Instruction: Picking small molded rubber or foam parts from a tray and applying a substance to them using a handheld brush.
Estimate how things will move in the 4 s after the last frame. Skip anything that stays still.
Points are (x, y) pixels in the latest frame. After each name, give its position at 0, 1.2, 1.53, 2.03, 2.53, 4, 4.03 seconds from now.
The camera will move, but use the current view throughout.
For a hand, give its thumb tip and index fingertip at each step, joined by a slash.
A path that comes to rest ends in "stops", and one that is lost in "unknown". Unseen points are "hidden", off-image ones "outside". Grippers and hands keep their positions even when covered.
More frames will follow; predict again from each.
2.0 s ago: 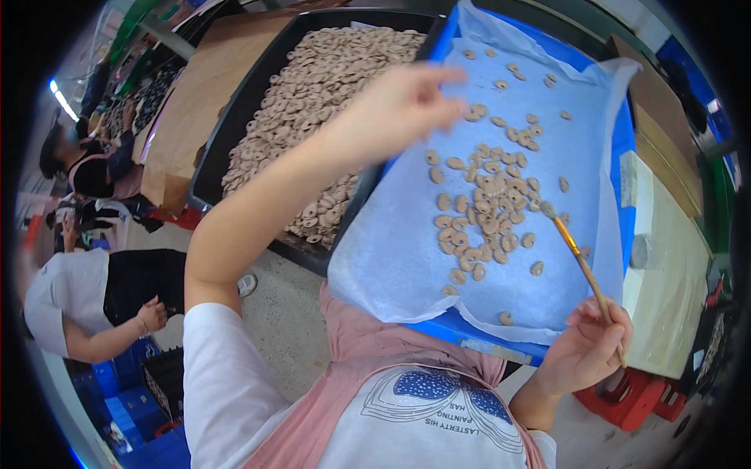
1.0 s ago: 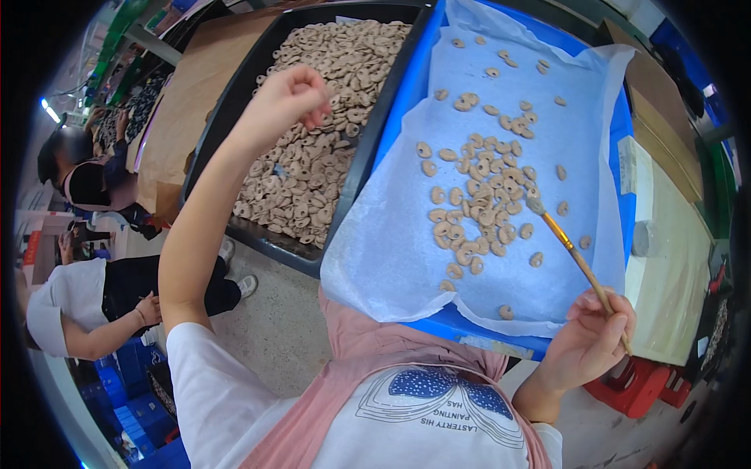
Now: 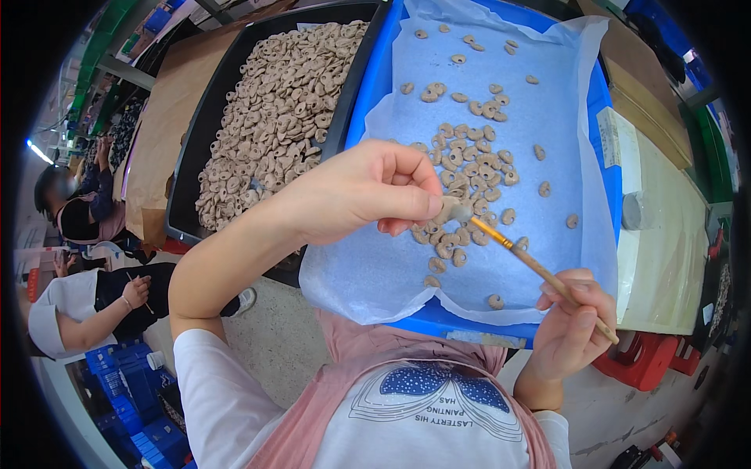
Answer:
wooden paintbrush with gold ferrule: (537, 267) (566, 245) (564, 243) (573, 244) (571, 239) (550, 254) (553, 253)
small beige oval molded part: hidden (320, 113) (305, 103) (320, 108) (386, 99) (444, 207) (444, 207)
left hand: (444, 207)/(435, 209) (306, 131)/(312, 120) (302, 99)/(312, 95) (312, 102)/(321, 99) (374, 101)/(372, 103) (443, 199)/(430, 207) (444, 198)/(431, 207)
right hand: (593, 317)/(579, 285) (619, 304)/(604, 275) (619, 300)/(603, 274) (622, 295)/(606, 265) (622, 280)/(608, 254) (601, 310)/(587, 277) (603, 310)/(590, 277)

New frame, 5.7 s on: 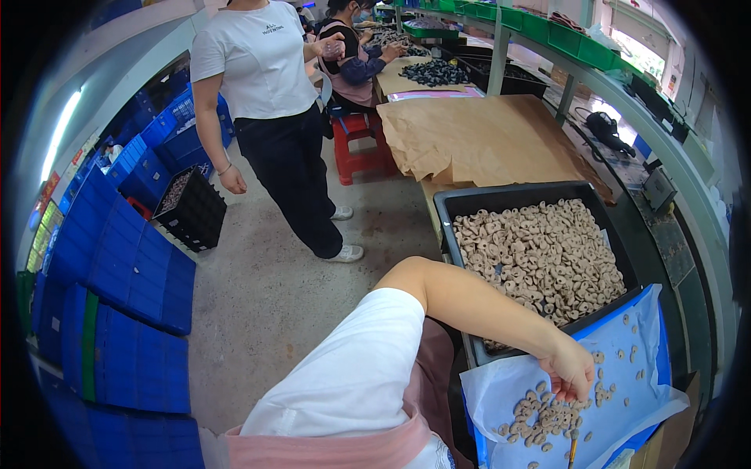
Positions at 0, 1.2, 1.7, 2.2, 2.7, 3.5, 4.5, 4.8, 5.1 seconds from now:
wooden paintbrush with gold ferrule: (573, 451) (573, 439) hidden hidden hidden outside outside outside outside
small beige oval molded part: (581, 403) (582, 403) hidden hidden hidden hidden (577, 413) (576, 412) (594, 389)
left hand: (581, 403)/(575, 399) (584, 399)/(578, 396) (588, 398)/(582, 397) (588, 401)/(584, 396) (591, 400)/(588, 396) (587, 385)/(578, 389) (582, 409)/(570, 408) (584, 406)/(571, 406) (599, 386)/(588, 385)

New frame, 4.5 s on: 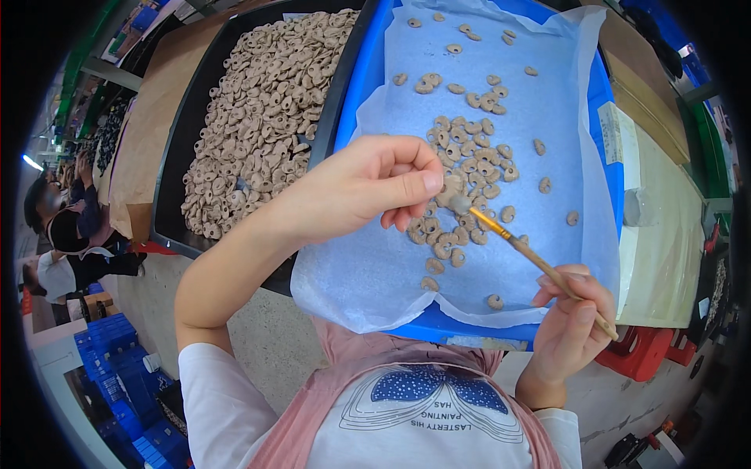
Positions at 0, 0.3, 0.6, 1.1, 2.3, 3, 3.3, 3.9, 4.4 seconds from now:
wooden paintbrush with gold ferrule: (536, 260) (564, 255) (594, 262) (587, 231) (538, 275) (536, 272) (537, 275) (552, 261) (591, 244)
small beige oval molded part: (451, 188) (449, 187) (442, 128) hidden hidden hidden hidden hidden hidden
small beige oval molded part: hidden hidden hidden hidden (404, 241) (417, 277) (419, 270) (427, 266) hidden
left hand: (445, 178)/(433, 194) (443, 172)/(432, 188) (440, 118)/(431, 133) (263, 98)/(263, 98) (380, 239)/(382, 225) (397, 272)/(393, 263) (395, 255)/(397, 255) (404, 252)/(410, 256) (297, 70)/(298, 62)
right hand: (593, 314)/(576, 277) (619, 319)/(603, 282) (640, 323)/(627, 294) (636, 301)/(617, 258) (613, 308)/(592, 282) (603, 306)/(584, 282) (607, 308)/(586, 284) (614, 290)/(594, 270) (635, 286)/(619, 263)

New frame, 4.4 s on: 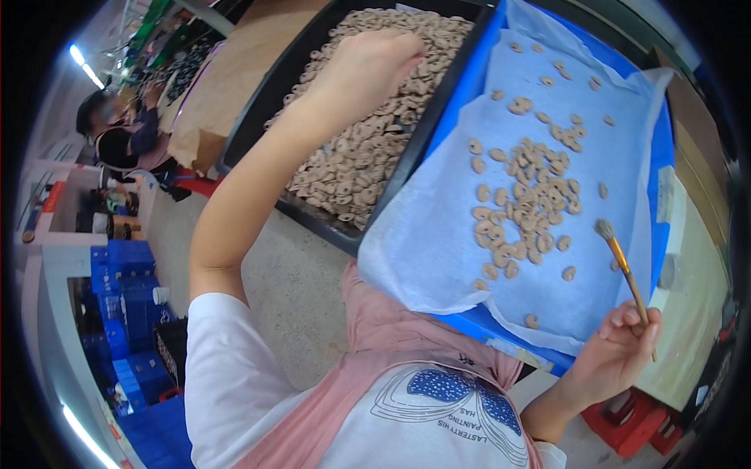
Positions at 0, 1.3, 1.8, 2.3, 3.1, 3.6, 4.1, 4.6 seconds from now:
wooden paintbrush with gold ferrule: (632, 284) (604, 289) (577, 301) (607, 289) (620, 287) (613, 289) (577, 312) (604, 289)
small beige oval molded part: hidden (501, 173) (523, 218) (520, 225) hidden hidden hidden hidden
small beige oval molded part: hidden hidden hidden hidden hidden (398, 91) (518, 244) (515, 241)
left hand: (417, 56)/(418, 50) (499, 166)/(493, 170) (526, 204)/(515, 217) (526, 212)/(509, 223) (385, 131)/(377, 125) (394, 89)/(400, 80) (501, 236)/(515, 237) (486, 238)/(516, 230)
right hand: (660, 331)/(652, 306) (647, 334)/(636, 310) (614, 355)/(607, 329) (636, 351)/(637, 318) (649, 347)/(646, 318) (648, 341)/(643, 314) (630, 352)/(617, 332) (646, 336)/(637, 312)

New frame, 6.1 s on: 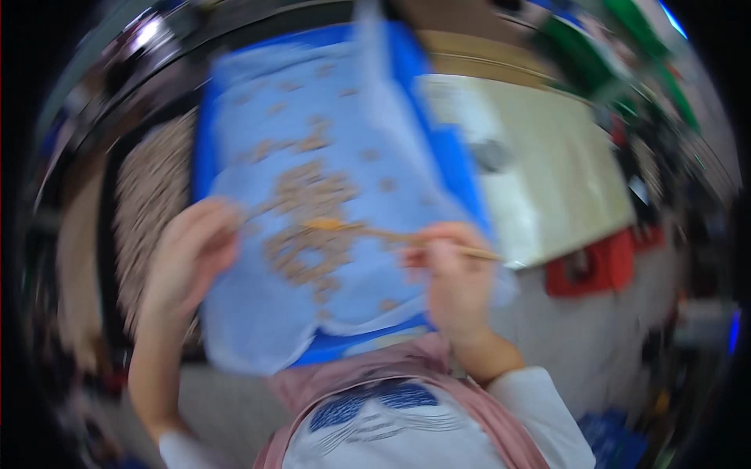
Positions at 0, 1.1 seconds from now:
wooden paintbrush with gold ferrule: (393, 238) (377, 258)
small beige oval molded part: (239, 218) (265, 254)
left hand: (222, 210)/(234, 210) (253, 241)/(260, 259)
right hand: (434, 245)/(422, 231) (435, 291)/(422, 267)

